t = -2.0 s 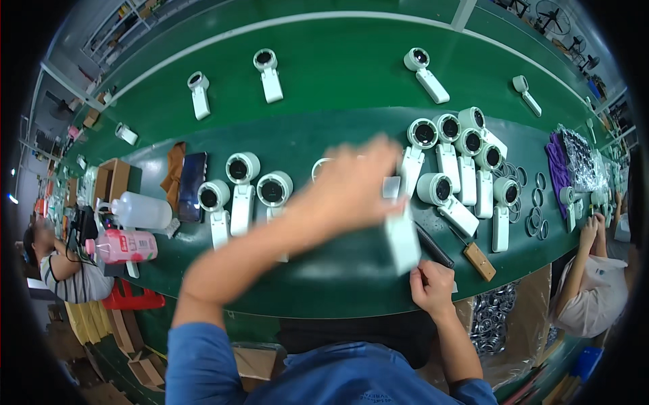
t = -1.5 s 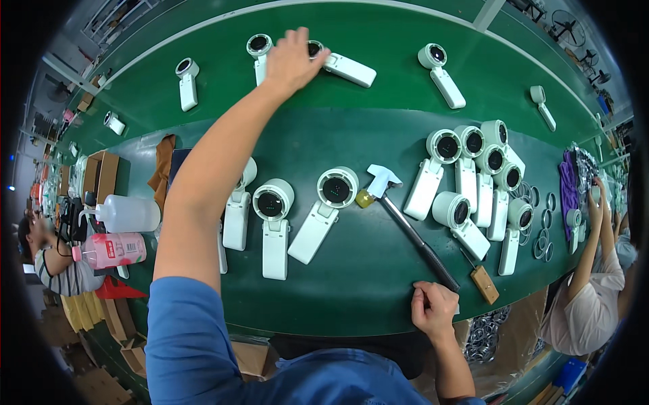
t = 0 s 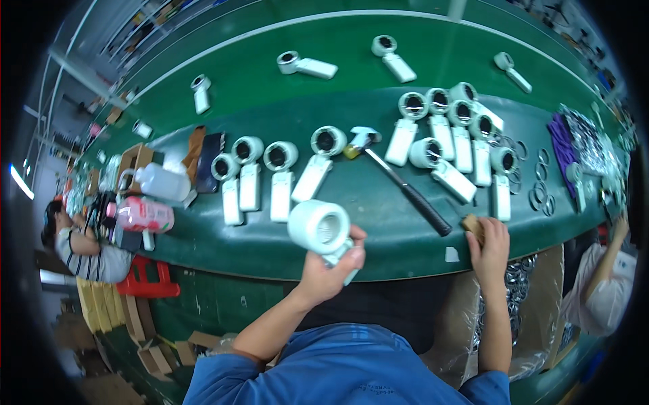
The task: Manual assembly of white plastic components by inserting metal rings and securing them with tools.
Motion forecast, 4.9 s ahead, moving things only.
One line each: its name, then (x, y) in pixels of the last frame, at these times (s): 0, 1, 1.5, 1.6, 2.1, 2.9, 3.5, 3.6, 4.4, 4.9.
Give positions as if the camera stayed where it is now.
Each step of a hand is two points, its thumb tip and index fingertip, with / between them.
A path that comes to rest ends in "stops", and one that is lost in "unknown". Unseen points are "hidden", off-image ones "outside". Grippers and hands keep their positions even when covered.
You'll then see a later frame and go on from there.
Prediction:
white handheld fan: (329, 238) (348, 231) (373, 251) (385, 256) (338, 227) (370, 224) (380, 227) (380, 227) (380, 227) (376, 219)
wooden-handled awl: (473, 226) (414, 282) (412, 298) (422, 306) (455, 207) (463, 217) stops
shiny metal ring: hidden hidden hidden hidden hidden hidden (514, 200) (469, 213) (374, 216) (368, 199)
left hand: (357, 253)/(355, 233) (371, 245)/(376, 232) (378, 267)/(380, 255) (381, 272)/(383, 260) (343, 225)/(346, 206) (370, 212)/(362, 188) (372, 244)/(368, 197) (389, 245)/(395, 206) (371, 244)/(362, 173) (371, 228)/(349, 165)
right hand: (474, 234)/(482, 219) (417, 299)/(416, 275) (414, 302)/(407, 296) (416, 298)/(404, 303) (445, 230)/(452, 209) (442, 239)/(439, 224) (500, 211)/(502, 211) (468, 223)/(471, 218) (386, 228)/(385, 219) (376, 206)/(384, 186)

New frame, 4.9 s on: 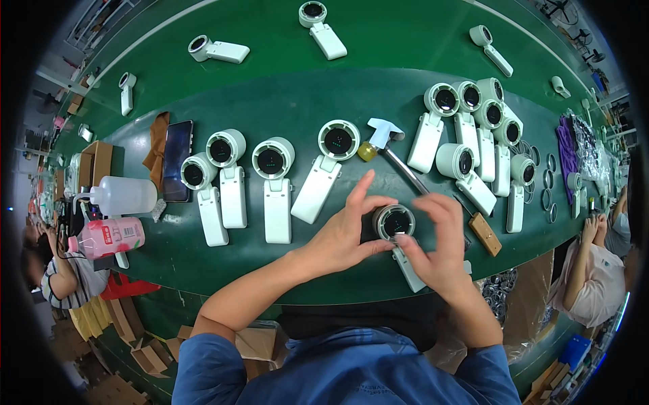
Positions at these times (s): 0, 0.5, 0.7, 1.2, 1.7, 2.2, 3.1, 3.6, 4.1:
white handheld fan: (402, 243) (418, 278) (410, 272) (404, 243) (404, 243) (404, 243) (358, 36) (288, 38) (288, 38)
white handheld fan: (321, 30) (321, 30) (321, 30) (321, 30) (321, 30) (321, 30) (321, 30) (262, 37) (360, 222)
wooden-handled awl: (483, 232) (483, 232) (483, 232) (483, 232) (483, 232) (483, 232) (481, 231) (485, 235) (475, 310)
left hand: (390, 247)/(370, 174) (435, 238)/(451, 213) (417, 197)/(428, 165) (392, 234)/(379, 183) (366, 203)/(346, 156) (370, 206)/(365, 181) (337, 20)/(315, 8) (277, 41)/(267, 45) (409, 285)/(406, 242)
right hand: (404, 229)/(414, 206) (363, 195)/(363, 180) (354, 201)/(353, 189) (467, 232)/(462, 229) (501, 236)/(503, 230) (497, 236)/(508, 224) (475, 238)/(489, 226) (475, 242)/(487, 227) (462, 305)/(478, 281)

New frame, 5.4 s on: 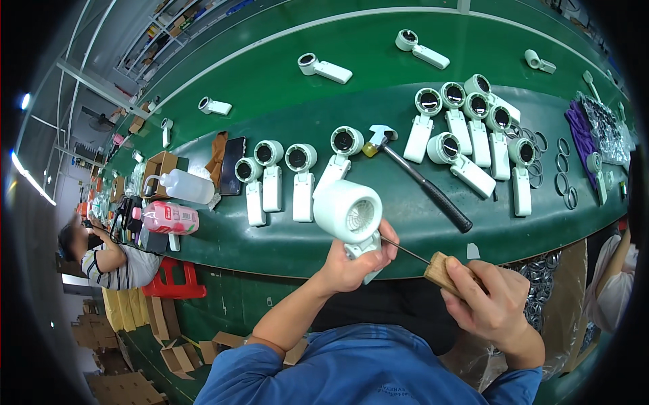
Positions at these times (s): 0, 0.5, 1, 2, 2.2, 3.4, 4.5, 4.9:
white handheld fan: (354, 225) (366, 236) (379, 229) (347, 260) (350, 273) (396, 220) (387, 231) (386, 232)
wooden-handled awl: (442, 271) (443, 272) (442, 261) (420, 281) (420, 286) (476, 210) stops
left hand: (381, 258)/(389, 232) (386, 264)/(396, 247) (395, 258)/(396, 252) (371, 273)/(373, 265) (371, 272)/(379, 266) (386, 207)/(360, 159) (379, 245)/(380, 206) (384, 249)/(392, 208)
right hand: (468, 289)/(475, 264) (453, 290)/(454, 263) (445, 284)/(441, 262) (438, 295)/(425, 288) (431, 294)/(416, 289) (413, 242)/(404, 223) (410, 235)/(405, 221) (402, 226)/(399, 218)

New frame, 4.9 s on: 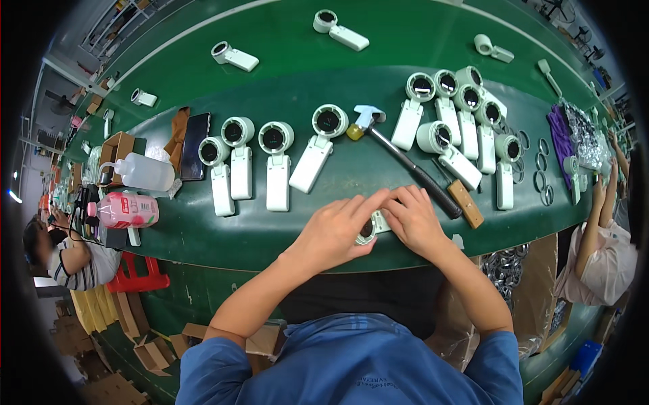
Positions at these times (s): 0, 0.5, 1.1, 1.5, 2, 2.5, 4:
white handheld fan: (375, 224) (375, 201) (373, 197) (372, 199) (375, 196) (372, 197) (373, 217)
hammer with yellow tip and black grip: (407, 162) (399, 153) (410, 195) (395, 205) (445, 232) (407, 233) (415, 174)
left hand: (367, 240)/(378, 197) (362, 214)/(356, 177) (361, 218)/(349, 187) (360, 220)/(353, 187) (359, 217)/(353, 184) (360, 217)/(354, 180) (362, 212)/(368, 173)
right hand: (385, 215)/(382, 206) (409, 162)/(409, 152) (424, 231)/(415, 193) (418, 232)/(409, 195) (428, 272)/(433, 238) (415, 264)/(417, 233) (511, 191)/(513, 183)

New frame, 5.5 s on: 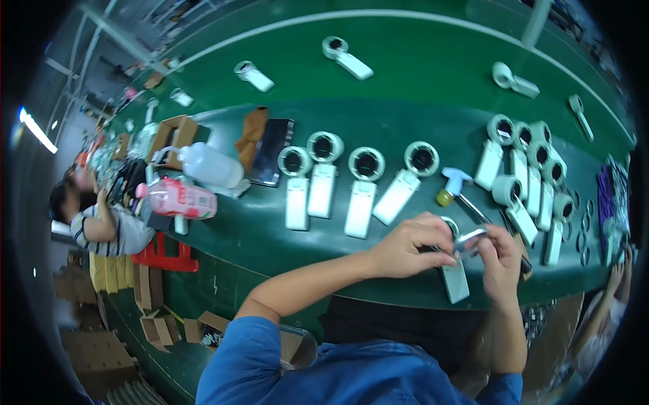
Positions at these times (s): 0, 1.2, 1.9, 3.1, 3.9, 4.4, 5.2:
white handheld fan: (450, 258) (446, 250) (463, 288) (460, 256) (372, 52) (353, 66) (353, 66)
white handheld fan: (347, 59) (347, 59) (347, 59) (347, 59) (347, 59) (289, 61) (427, 300)
shiny metal ring: (469, 239) (442, 232) hidden (441, 230) hidden hidden hidden
left hand: (446, 263)/(450, 247) (429, 259)/(426, 188) (474, 268)/(473, 256) (451, 245)/(446, 213) (366, 53)/(351, 50) (296, 67)/(281, 77) (459, 344)/(465, 310)
right hand: (478, 243)/(474, 225) (451, 241)/(457, 219) (426, 245)/(422, 226) unknown

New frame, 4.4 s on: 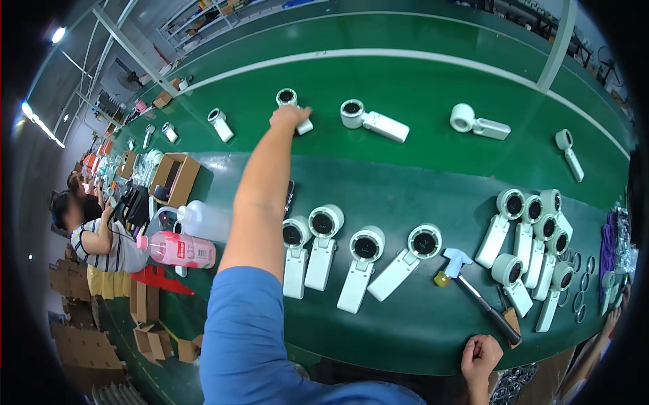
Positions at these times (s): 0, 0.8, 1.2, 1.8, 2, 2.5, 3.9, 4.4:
white handheld fan: (295, 111) (414, 377) (414, 366) (417, 363) (400, 368) (408, 360) (371, 402) (365, 386)
wooden-handled awl: (510, 322) (510, 322) (510, 322) (508, 319) (502, 353) outside outside outside
left hand: (304, 111)/(289, 119) outside/(444, 387) (423, 390)/(436, 362) (436, 372)/(443, 352) (425, 378)/(433, 359) (429, 367)/(433, 357) outside/(418, 397) (403, 386)/(402, 378)
right hand: (475, 339)/(474, 344) (461, 403)/(461, 378) (482, 346)/(493, 334) (507, 331)/(520, 314) (501, 365)/(516, 344) outside/(462, 402) outside (454, 401)/(458, 385)

